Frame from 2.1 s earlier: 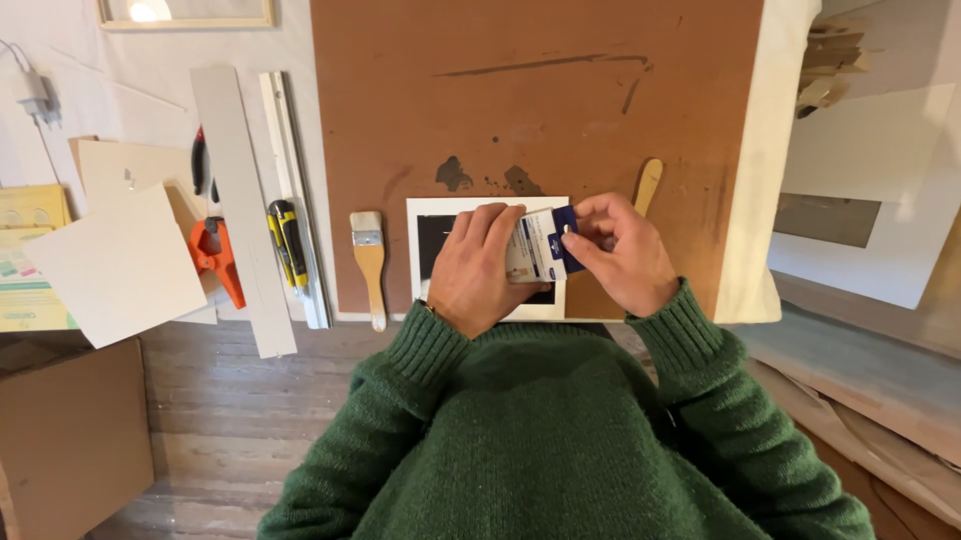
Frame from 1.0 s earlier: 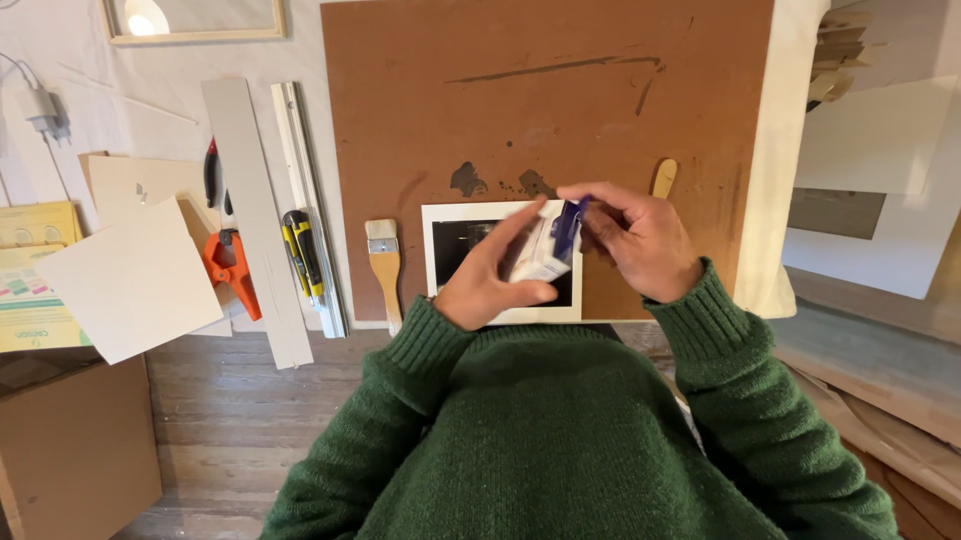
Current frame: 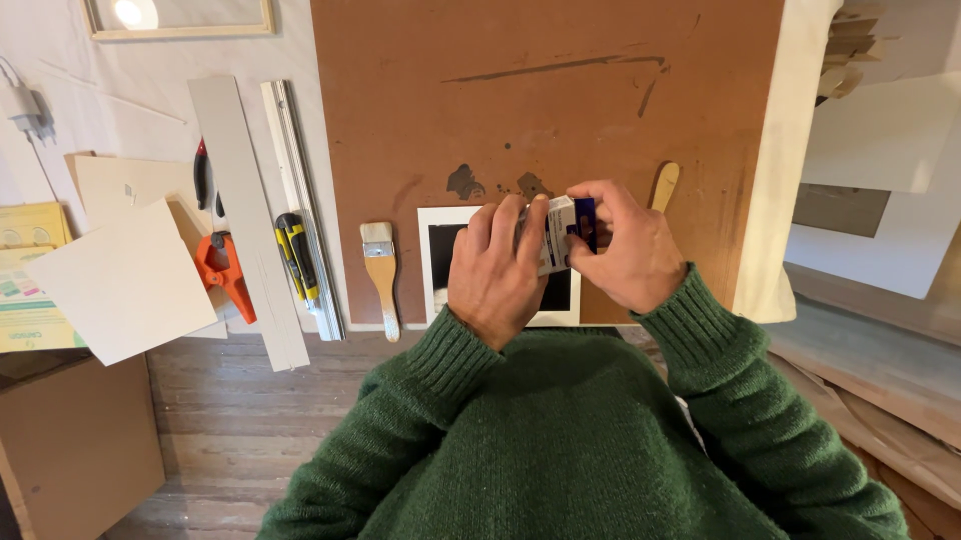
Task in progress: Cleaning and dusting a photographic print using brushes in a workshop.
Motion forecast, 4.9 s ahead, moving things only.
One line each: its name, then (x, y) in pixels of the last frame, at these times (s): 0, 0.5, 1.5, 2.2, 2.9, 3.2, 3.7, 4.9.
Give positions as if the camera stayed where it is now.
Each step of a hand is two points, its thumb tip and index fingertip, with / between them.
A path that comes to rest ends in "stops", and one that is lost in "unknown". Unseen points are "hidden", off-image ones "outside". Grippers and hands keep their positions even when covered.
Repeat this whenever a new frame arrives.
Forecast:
blue and white bandage box: (559, 234) (561, 226) (558, 225) (503, 198) (424, 135) (215, 218) outside (3, 289)
adhesive bandage in paper wrapper: hidden hidden hidden (532, 200) (553, 216) (513, 242) (484, 258) (538, 233)
left hand: (531, 252)/(537, 193) (537, 248)/(529, 187) (546, 262)/(534, 190) (486, 234)/(461, 168) (432, 178)/(365, 99) (252, 237)/(173, 219) outside (372, 251)/(368, 243)
right hand: (571, 242)/(577, 189) (581, 216)/(582, 187) (566, 236)/(571, 222) (554, 201)/(564, 196) (586, 214)/(585, 202) (540, 234)/(538, 225) (505, 253)/(506, 241) (572, 237)/(569, 231)

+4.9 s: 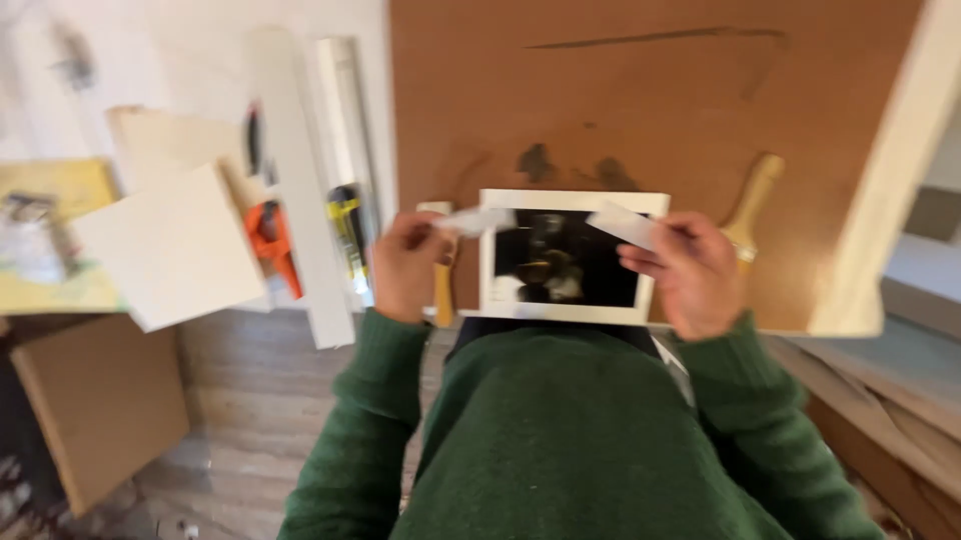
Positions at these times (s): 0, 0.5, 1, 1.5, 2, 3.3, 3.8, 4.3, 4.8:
adhesive bandage in paper wrapper: (626, 226) (587, 241) (570, 286) (650, 299) (710, 321) (851, 318) (863, 323) (872, 342) (877, 343)
adhesive bandage in paper wrapper: (475, 220) (60, 261) hidden hidden hidden hidden hidden hidden hidden
left hand: (442, 234)/(438, 224) (47, 298)/(57, 300) (535, 284)/(542, 267) (639, 306)/(646, 276) (702, 325)/(728, 307) (868, 358)/(880, 336) (882, 332)/(905, 307) (858, 337)/(879, 329) (848, 342)/(887, 349)
right hand: (666, 234)/(662, 228) (627, 240)/(623, 234) (602, 280)/(599, 268) (689, 289)/(697, 274) (738, 315)/(740, 308) (834, 351)/(827, 341) (848, 342)/(834, 340) (885, 343)/(884, 336) (886, 347)/(891, 343)

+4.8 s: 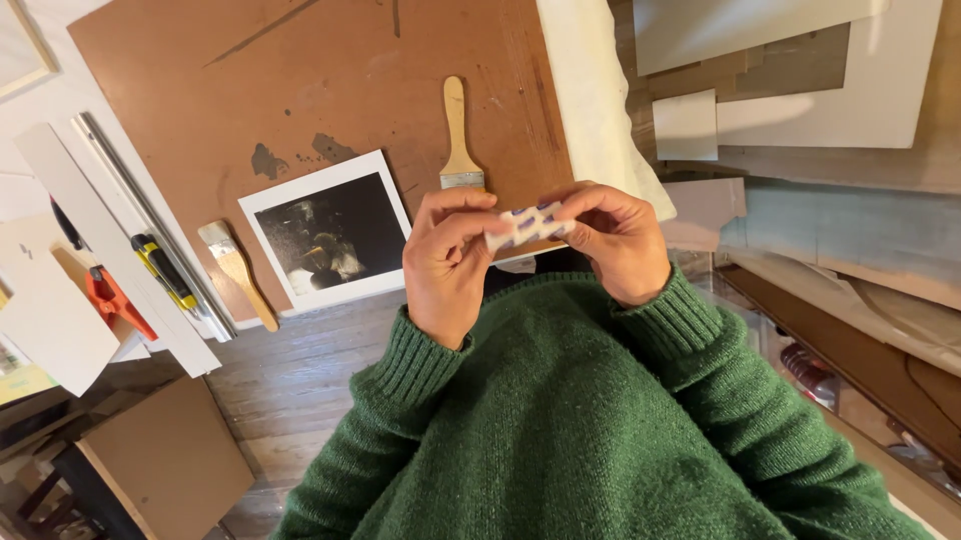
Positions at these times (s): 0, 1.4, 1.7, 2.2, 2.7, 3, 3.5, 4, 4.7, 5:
adhesive bandage in paper wrapper: (529, 226) (508, 212) (518, 213) (524, 232) (520, 234) (521, 221) (510, 234) (509, 240) (521, 239) (502, 233)
narrow white wrapper scrap: hidden hidden hidden hidden hidden hidden hidden hidden (543, 235) (549, 198)
left hand: (489, 234)/(504, 230) (512, 231)/(500, 225) (515, 232)/(514, 226) (516, 224)/(510, 226) (513, 222)/(508, 209) (509, 218)/(506, 212) (518, 231)/(506, 230) (517, 234)/(508, 230) (519, 238)/(514, 232) (496, 234)/(497, 228)
right hand: (562, 226)/(562, 221) (553, 221)/(552, 197) (564, 204)/(547, 179) (568, 196)/(533, 213) (542, 217)/(538, 203) (537, 231)/(539, 224) (544, 226)/(543, 212) (542, 229)/(543, 218) (551, 225)/(549, 226) (549, 172)/(556, 178)

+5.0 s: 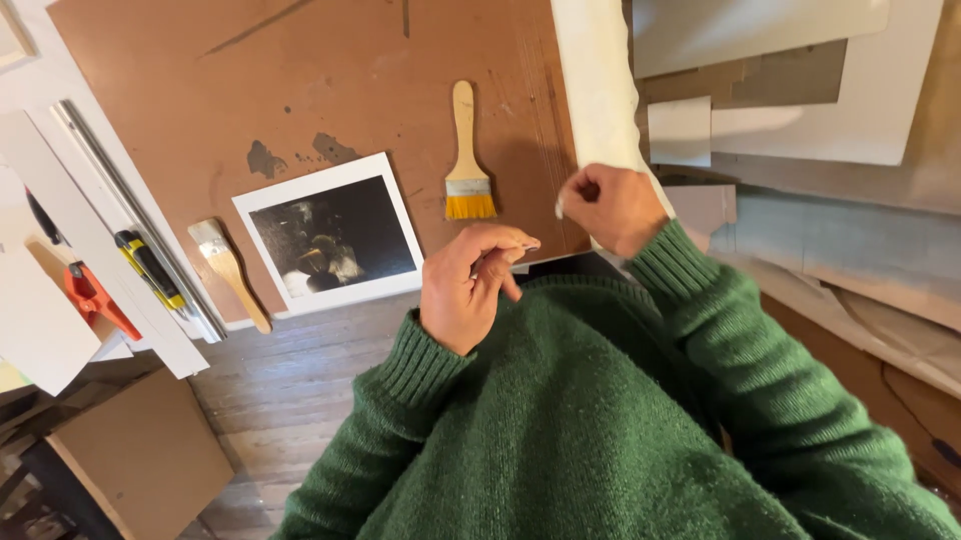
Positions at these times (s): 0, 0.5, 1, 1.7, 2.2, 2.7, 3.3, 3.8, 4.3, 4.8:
adhesive bandage in paper wrapper: (521, 247) (503, 252) (535, 250) (565, 253) (552, 254) (557, 250) (563, 258) (550, 258) (538, 257) (537, 245)
narrow white wrapper scrap: (560, 207) (486, 97) stops
white and blue wrapper scrap: hidden hidden hidden hidden hidden hidden hidden hidden (569, 220) (535, 151)
left hand: (515, 248)/(516, 243) (498, 245)/(485, 243) (531, 254)/(521, 240) (575, 274)/(563, 238) (577, 274)/(561, 231) (568, 259)/(560, 236) (561, 256)/(558, 246) (569, 278)/(564, 267) (535, 265)/(533, 254) (519, 254)/(522, 247)
right hand: (562, 182)/(568, 188) (554, 228)/(544, 238) (625, 210)/(599, 210) (588, 257)/(582, 257) (589, 253)/(580, 257) (584, 254)/(580, 253) (588, 255)/(590, 248) (574, 256)/(570, 256) (578, 210)/(573, 209) (574, 244)/(561, 251)

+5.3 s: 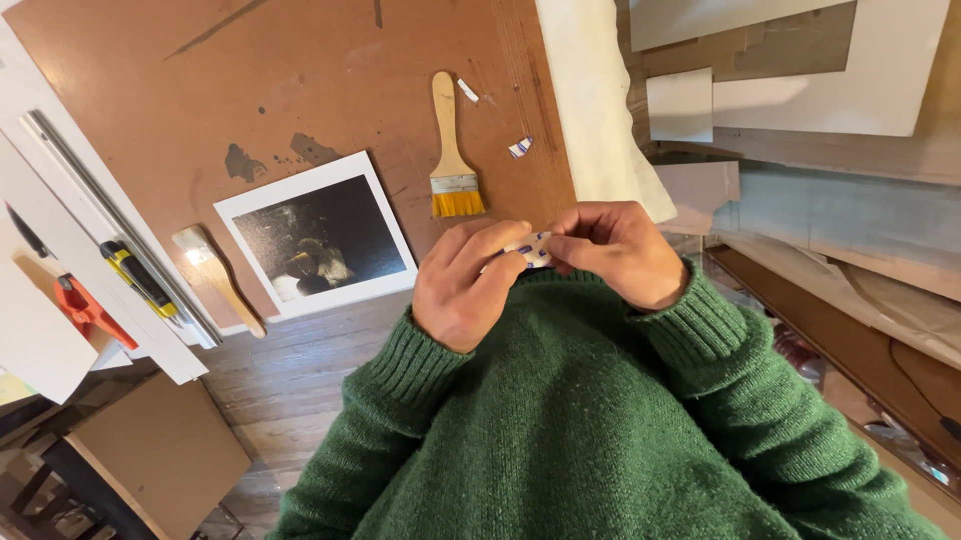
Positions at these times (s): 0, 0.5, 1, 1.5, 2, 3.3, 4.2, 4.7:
adhesive bandage in paper wrapper: (530, 251) (523, 247) (539, 245) (552, 233) (579, 244) (560, 235) (538, 241) (515, 200)
left hand: (514, 266)/(517, 255) (530, 246)/(520, 233) (539, 243)/(531, 236) (497, 213)/(497, 218) (527, 189)/(529, 165) (544, 254)/(549, 243) (541, 253)/(551, 237) (506, 210)/(497, 202)
right hand: (556, 244)/(551, 249) (551, 242)/(548, 238) (560, 247)/(566, 240) (592, 252)/(594, 249) (624, 265)/(623, 259) (578, 222)/(574, 212) (562, 239)/(547, 239) (634, 190)/(605, 199)

